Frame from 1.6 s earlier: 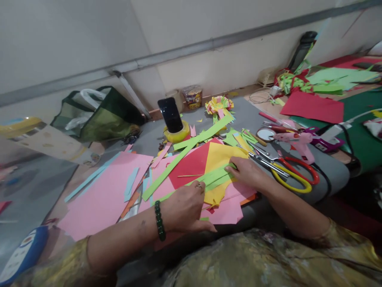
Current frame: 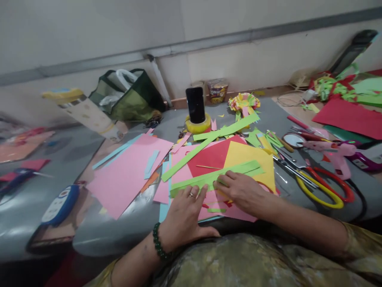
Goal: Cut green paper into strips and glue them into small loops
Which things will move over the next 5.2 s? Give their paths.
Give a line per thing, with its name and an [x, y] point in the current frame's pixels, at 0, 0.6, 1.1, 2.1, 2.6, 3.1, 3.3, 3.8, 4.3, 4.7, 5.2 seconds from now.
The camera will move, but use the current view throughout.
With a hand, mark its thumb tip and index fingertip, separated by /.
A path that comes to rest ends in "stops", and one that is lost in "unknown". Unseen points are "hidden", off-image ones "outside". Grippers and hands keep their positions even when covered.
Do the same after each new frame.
wide green paper strip: [214, 178] [212, 181] [217, 175] [206, 182] [211, 180] [213, 180] [229, 174] [229, 174] [196, 178] [200, 179] [204, 180]
slim metal craft knife: [292, 171] [292, 171] [292, 171] [292, 171] [292, 171] [292, 171] [293, 165] [292, 172] [285, 177] [285, 184] [282, 189]
left hand: [221, 239]/[208, 188] [203, 225]/[189, 194] [203, 222]/[189, 194] [181, 210]/[187, 196] [178, 211]/[184, 195] [200, 193]/[200, 180] [227, 178]/[223, 167] [230, 171]/[228, 177] [229, 170]/[228, 177] [236, 180]/[242, 170] [252, 200]/[248, 175]
right hand: [226, 189]/[221, 188] [260, 177]/[243, 176] [200, 197]/[197, 196] [243, 171]/[255, 174] [256, 165]/[267, 171] [299, 170]/[297, 171] [294, 171]/[293, 173] [300, 183]/[296, 184] [294, 185]/[289, 185] [290, 189]/[283, 189] [290, 195]/[282, 196]

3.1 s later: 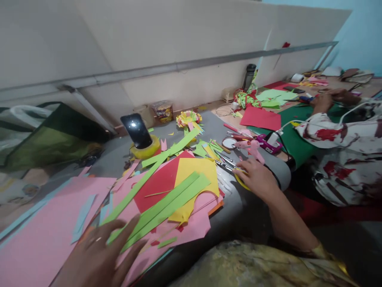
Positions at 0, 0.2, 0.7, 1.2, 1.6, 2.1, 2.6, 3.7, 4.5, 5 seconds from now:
wide green paper strip: [162, 209] [180, 195] [180, 195] [140, 216] [147, 215] [153, 213] [151, 214] [151, 216] [147, 217] [147, 217]
slim metal craft knife: [226, 167] [227, 168] [221, 177] [218, 183] [219, 189] [218, 195] [229, 185] [218, 190] [217, 193] [216, 196]
left hand: [145, 234]/[147, 215] [177, 201]/[174, 189] [179, 192]/[181, 198] [178, 191]/[180, 199] [187, 198]/[193, 185] [204, 214]/[200, 187] [187, 195]/[189, 185] [187, 195]/[193, 185] [197, 196]/[201, 180] [195, 193]/[201, 179]
right hand: [235, 169]/[235, 170] [233, 171]/[233, 172] [235, 182]/[233, 183] [232, 184]/[230, 186] [229, 189]/[226, 191] [231, 195]/[226, 198] [244, 189]/[241, 189] [227, 189]/[223, 191] [227, 192]/[223, 194] [228, 196]/[224, 199]

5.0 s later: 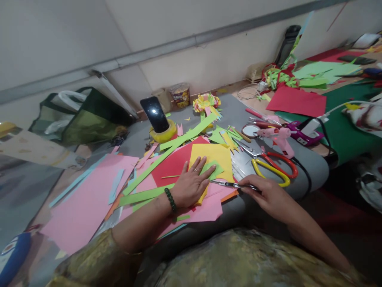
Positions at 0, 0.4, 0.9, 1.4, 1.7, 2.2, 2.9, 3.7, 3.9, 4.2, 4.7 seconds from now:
wide green paper strip: [164, 193] [166, 193] [202, 177] [202, 176] [203, 176] [206, 172] [199, 178] [202, 177] [211, 170] [198, 185] [198, 184]
slim metal craft knife: [232, 184] [233, 185] [233, 179] [229, 185] [233, 180] [235, 178] [225, 181] [220, 184] [223, 180] [224, 180] [215, 186]
left hand: [209, 179]/[216, 166] [214, 178]/[218, 164] [198, 187]/[207, 173] [200, 188]/[209, 173] [204, 190]/[208, 172] [205, 187]/[208, 167] [192, 187]/[201, 173] [198, 189]/[203, 172] [209, 187]/[212, 169] [195, 192]/[200, 174] [195, 202]/[199, 175]
right hand: [244, 186]/[239, 188] [244, 187]/[238, 188] [242, 182]/[238, 184] [240, 186]/[236, 189] [244, 182]/[239, 183] [246, 180]/[242, 181] [235, 182]/[231, 184] [231, 183]/[227, 186] [234, 180]/[230, 182] [234, 180]/[230, 181] [227, 186]/[224, 189]

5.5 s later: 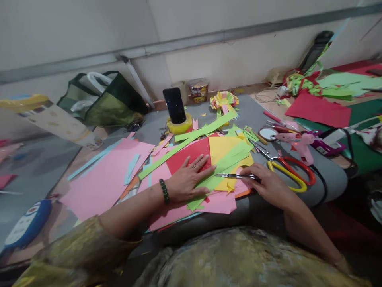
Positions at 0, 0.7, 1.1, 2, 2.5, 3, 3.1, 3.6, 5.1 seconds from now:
wide green paper strip: [220, 171] [219, 172] [218, 172] [224, 171] [225, 171] [225, 170] [224, 169] [228, 163] [217, 173]
long narrow green paper strips: [171, 153] [171, 153] [171, 153] [171, 153] [171, 153] [171, 153] [171, 153] [171, 153] [133, 119]
slim metal craft knife: [232, 175] [226, 182] [224, 185] [232, 186] [219, 194] [204, 204] [206, 206] [273, 160] [245, 175]
right hand: [243, 176]/[238, 177] [236, 181]/[232, 184] [235, 184]/[233, 188] [242, 185]/[238, 188] [234, 193]/[226, 195] [222, 201]/[213, 202] [225, 203]/[218, 205] [287, 170]/[281, 168] [259, 184]/[257, 180]

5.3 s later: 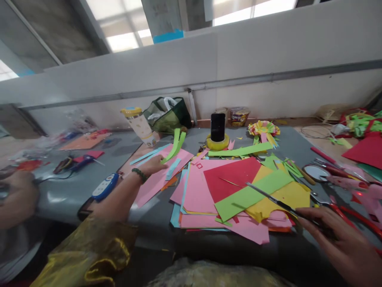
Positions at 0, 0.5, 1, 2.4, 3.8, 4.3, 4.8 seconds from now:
wide green paper strip: [252, 195] [259, 188] [265, 196] [215, 194] hidden hidden [228, 170]
long narrow green paper strips: [176, 146] [162, 170] stops
slim metal craft knife: [283, 205] [299, 197] [310, 198] [271, 170] stops
yellow paper offcut: [279, 198] [279, 198] [279, 198] [279, 198] [274, 178] stops
left hand: [168, 164]/[165, 163] [243, 216]/[237, 190] [230, 220]/[229, 207] [177, 199]/[190, 204] unknown
right hand: [298, 219]/[294, 215] [317, 212]/[313, 209] [328, 211]/[322, 209] [242, 204]/[237, 191] [282, 165]/[285, 165] [245, 191]/[232, 185] [271, 184]/[259, 170]

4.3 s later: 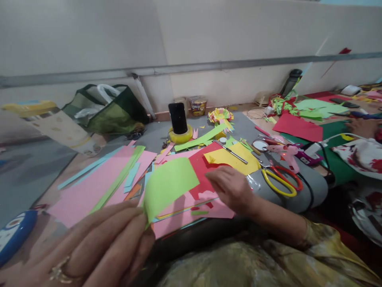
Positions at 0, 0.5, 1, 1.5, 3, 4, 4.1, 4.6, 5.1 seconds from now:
wide green paper strip: hidden [191, 164] [193, 193] [196, 188] [196, 191] [186, 191] [185, 192] [194, 189] [196, 188]
right hand: [213, 179]/[200, 176] [233, 166]/[221, 156] [228, 188]/[221, 191] [222, 183]/[230, 186] [227, 183]/[230, 184] [229, 172]/[232, 176] [228, 171]/[232, 176] [227, 171]/[233, 173] [226, 172]/[234, 176]

